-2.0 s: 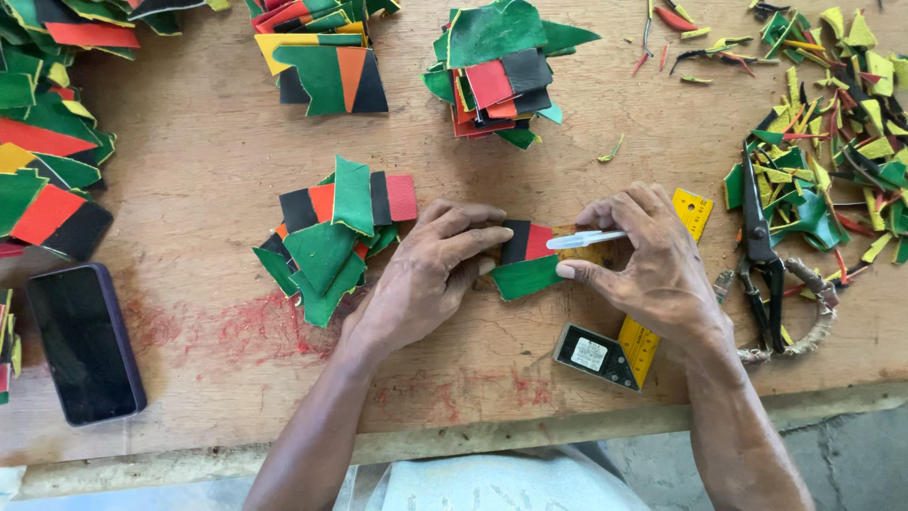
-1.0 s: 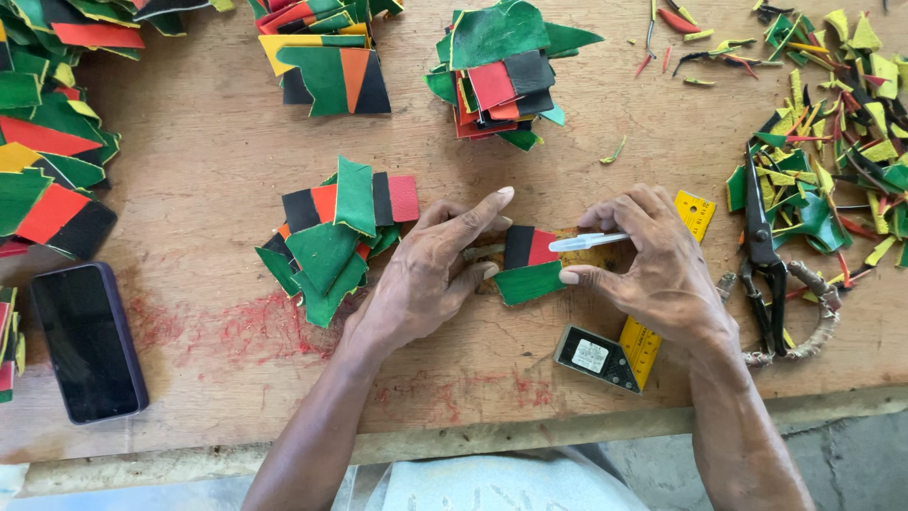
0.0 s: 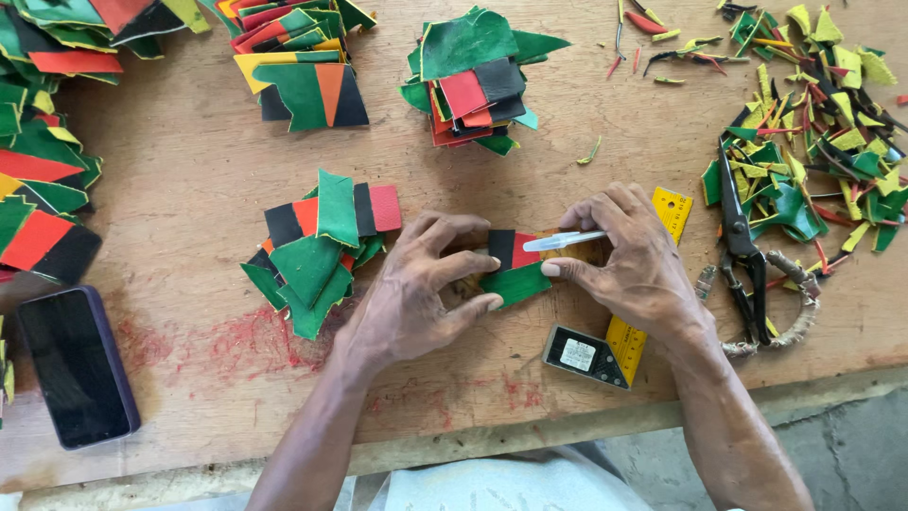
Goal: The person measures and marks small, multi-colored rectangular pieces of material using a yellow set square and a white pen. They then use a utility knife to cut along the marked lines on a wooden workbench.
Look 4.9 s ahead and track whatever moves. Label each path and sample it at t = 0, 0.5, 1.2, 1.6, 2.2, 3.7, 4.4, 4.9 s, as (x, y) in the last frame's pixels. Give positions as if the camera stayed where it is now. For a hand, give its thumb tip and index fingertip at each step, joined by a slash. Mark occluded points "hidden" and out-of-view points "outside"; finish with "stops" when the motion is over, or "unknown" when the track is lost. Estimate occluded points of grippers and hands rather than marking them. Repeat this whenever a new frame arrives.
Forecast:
yellow set square with black handle: (627, 334) (627, 334) (627, 334) (636, 299) (523, 320) (526, 310) (519, 310) (515, 309)
white pen: (565, 240) (563, 241) (566, 242) (584, 384) (520, 460) (512, 447) (508, 451) (504, 449)
left hand: (491, 308)/(491, 268) (500, 310)/(512, 263) (472, 293)/(513, 266) (481, 288)/(508, 266) (485, 289)/(481, 241) (481, 290)/(503, 243) (485, 289)/(504, 240) (487, 288)/(484, 204)
right hand: (541, 273)/(569, 229) (541, 271)/(571, 231) (544, 275)/(569, 233) (587, 401)/(593, 332) (551, 438)/(520, 380) (530, 427)/(512, 370) (510, 426)/(501, 372) (503, 432)/(499, 373)

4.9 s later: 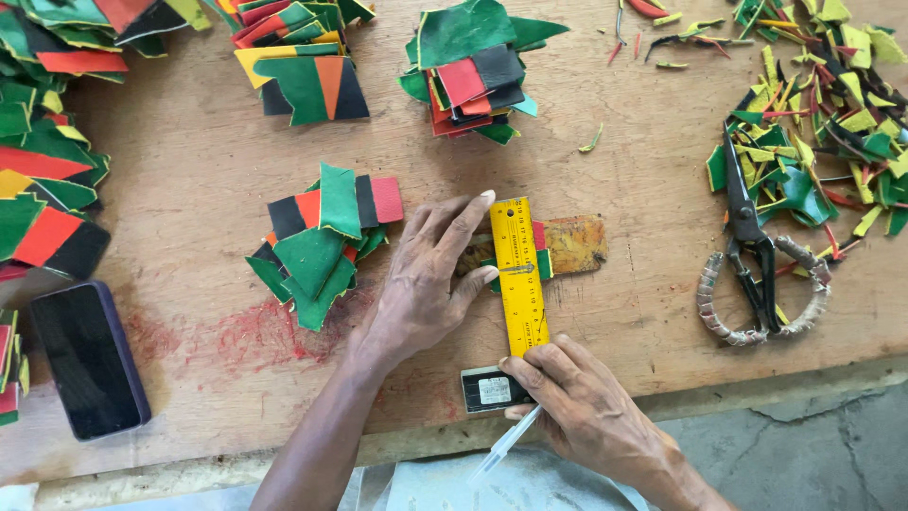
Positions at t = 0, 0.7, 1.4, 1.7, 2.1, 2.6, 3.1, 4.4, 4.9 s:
yellow set square with black handle: (521, 298) (522, 296) (601, 289) (607, 288) (604, 285) (519, 292) (584, 277) (613, 286) (529, 295)
white pen: (511, 437) (502, 437) (561, 410) (579, 417) (569, 417) (504, 439) (547, 410) (591, 423) (515, 445)
left hand: (491, 277)/(486, 193) (486, 278)/(503, 228) (508, 269)/(549, 237) (509, 257)/(502, 249) (494, 260)/(481, 263) (488, 252)/(480, 256) (500, 291)/(491, 228) (510, 294)/(511, 255) (493, 288)/(507, 232)
right hand: (510, 421)/(505, 362) (506, 412)/(505, 358) (569, 393)/(570, 334) (568, 389)/(574, 334) (563, 389)/(572, 335) (521, 413)/(503, 353) (553, 380)/(552, 328) (576, 393)/(584, 337) (540, 418)/(513, 359)

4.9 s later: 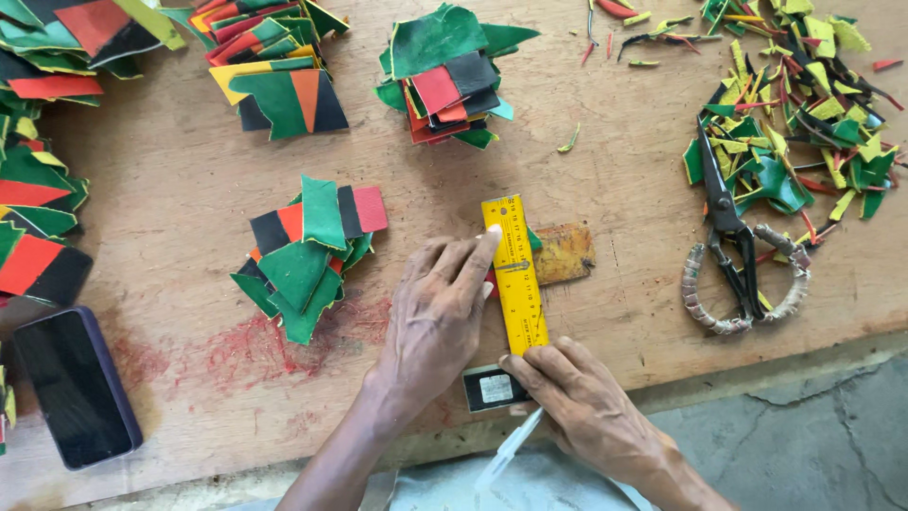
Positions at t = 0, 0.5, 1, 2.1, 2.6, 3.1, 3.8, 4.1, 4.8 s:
yellow set square with black handle: (518, 294) (518, 291) (520, 293) (521, 294) (519, 300) (520, 298) (519, 298) (517, 298) (653, 248)
white pen: (512, 444) (506, 442) (512, 445) (516, 446) (708, 322) (644, 247) (628, 254) (544, 376) (593, 295)
left hand: (481, 289)/(492, 233) (470, 294)/(504, 239) (471, 296)/(507, 240) (493, 294)/(506, 244) (512, 310)/(503, 242) (515, 308)/(504, 240) (514, 308)/(503, 241) (500, 296)/(503, 243) (509, 308)/(500, 250)
right hand: (537, 416)/(506, 359) (526, 415)/(500, 356) (517, 415)/(502, 358) (513, 415)/(502, 359) (622, 290)/(594, 269) (564, 243)/(567, 227) (553, 247)/(556, 242) (544, 375)/(527, 331) (588, 338)/(603, 265)

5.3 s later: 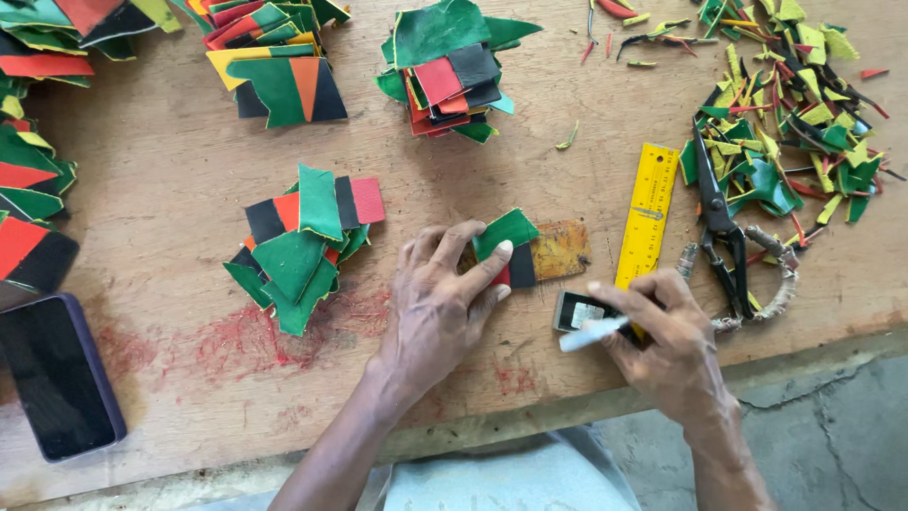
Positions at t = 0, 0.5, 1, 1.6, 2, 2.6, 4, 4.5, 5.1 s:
yellow set square with black handle: (640, 246) (637, 256) (641, 254) (641, 254) (646, 256) (647, 243) (638, 246) (524, 283) (527, 283)
white pen: (596, 332) (590, 344) (589, 339) (592, 337) (590, 318) (591, 301) (595, 376) (497, 435) (507, 436)
green, red and black patchwork piece: (509, 248) (510, 250) (517, 256) (521, 246) (543, 241) (533, 246) (526, 252) stops
stained brown rectangular plate: (552, 251) (552, 251) (552, 251) (552, 251) (552, 251) (579, 238) (570, 245) stops
left hand: (505, 293)/(508, 252) (502, 284)/(510, 250) (496, 270)/(512, 229) (515, 293)/(504, 192) (540, 284)/(518, 187) (529, 291)/(535, 214) (500, 285)/(515, 232) (494, 279)/(487, 206) (493, 283)/(509, 218)
right hand: (586, 336)/(591, 279) (581, 357)/(592, 294) (580, 354)/(593, 294) (581, 353)/(596, 296) (572, 353)/(611, 268) (576, 344)/(613, 246) (583, 351)/(596, 294) (515, 399)/(498, 346) (499, 400)/(495, 343)

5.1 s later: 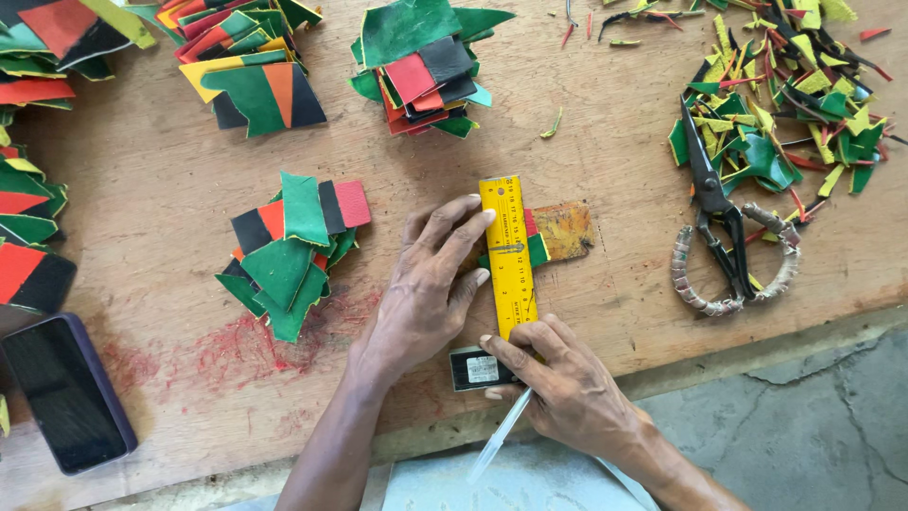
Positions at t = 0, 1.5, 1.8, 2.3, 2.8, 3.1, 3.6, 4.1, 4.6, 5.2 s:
yellow set square with black handle: (512, 278) (512, 282) (514, 284) (518, 284) (516, 281) (513, 284) (512, 285) (514, 284) (606, 267) (587, 267)
white pen: (501, 433) (515, 436) (553, 392) (547, 282) (487, 382) (500, 401) (499, 418) (509, 428) (599, 434) (567, 425)
stained brown rectangular plate: (556, 234) (556, 234) (556, 234) (553, 254) (560, 236) (560, 236) (560, 236) (560, 236) (560, 236) (557, 223)
left hand: (479, 280)/(489, 213) (477, 283)/(483, 206) (483, 280)/(488, 224) (482, 279)/(492, 222) (484, 279)/(485, 230) (479, 278)/(482, 231) (479, 279)/(482, 214) (480, 279)/(487, 218) (475, 278)/(499, 225) (485, 270)/(500, 222)
right hand: (492, 396)/(484, 340) (491, 402)/(487, 342) (517, 343)/(530, 306) (549, 266)/(563, 267) (503, 406)/(495, 331) (521, 397)/(492, 346) (505, 400)/(489, 351) (504, 405)/(494, 351) (551, 388)/(571, 326) (544, 379)/(550, 327)

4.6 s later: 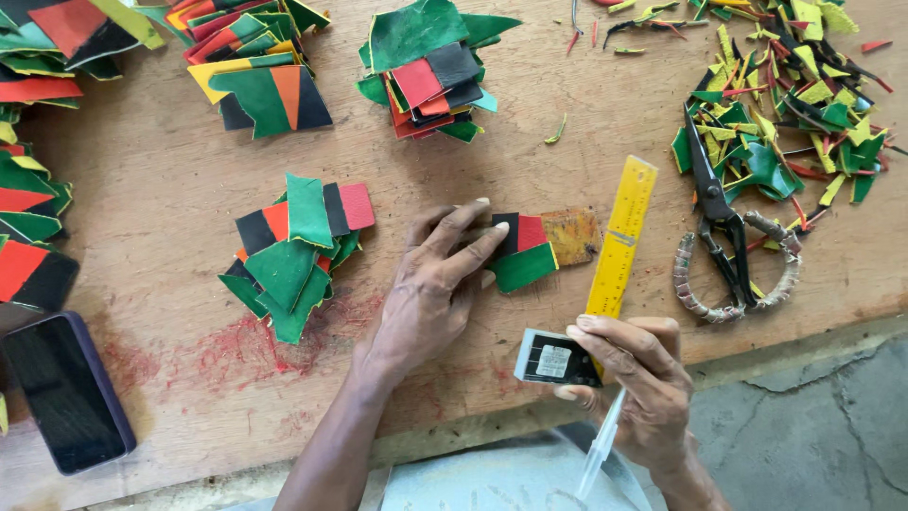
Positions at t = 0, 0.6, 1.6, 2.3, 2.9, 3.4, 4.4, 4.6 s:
yellow set square with black handle: (611, 273) (592, 272) (582, 268) (561, 274) (528, 278) stops
white pen: (603, 440) (570, 430) (562, 416) (543, 438) (523, 432) (518, 431) (510, 429) (509, 428)
left hand: (480, 281)/(505, 229) (490, 274)/(505, 226) (518, 286)/(500, 226) (503, 276)/(500, 221) (496, 276)/(501, 219) stops
right hand: (555, 393)/(575, 331) (548, 384)/(554, 332) (543, 385)/(548, 327) (526, 392)/(531, 340) (515, 397)/(505, 344) (514, 396)/(503, 341) (505, 390)/(498, 339) (505, 391)/(498, 340)

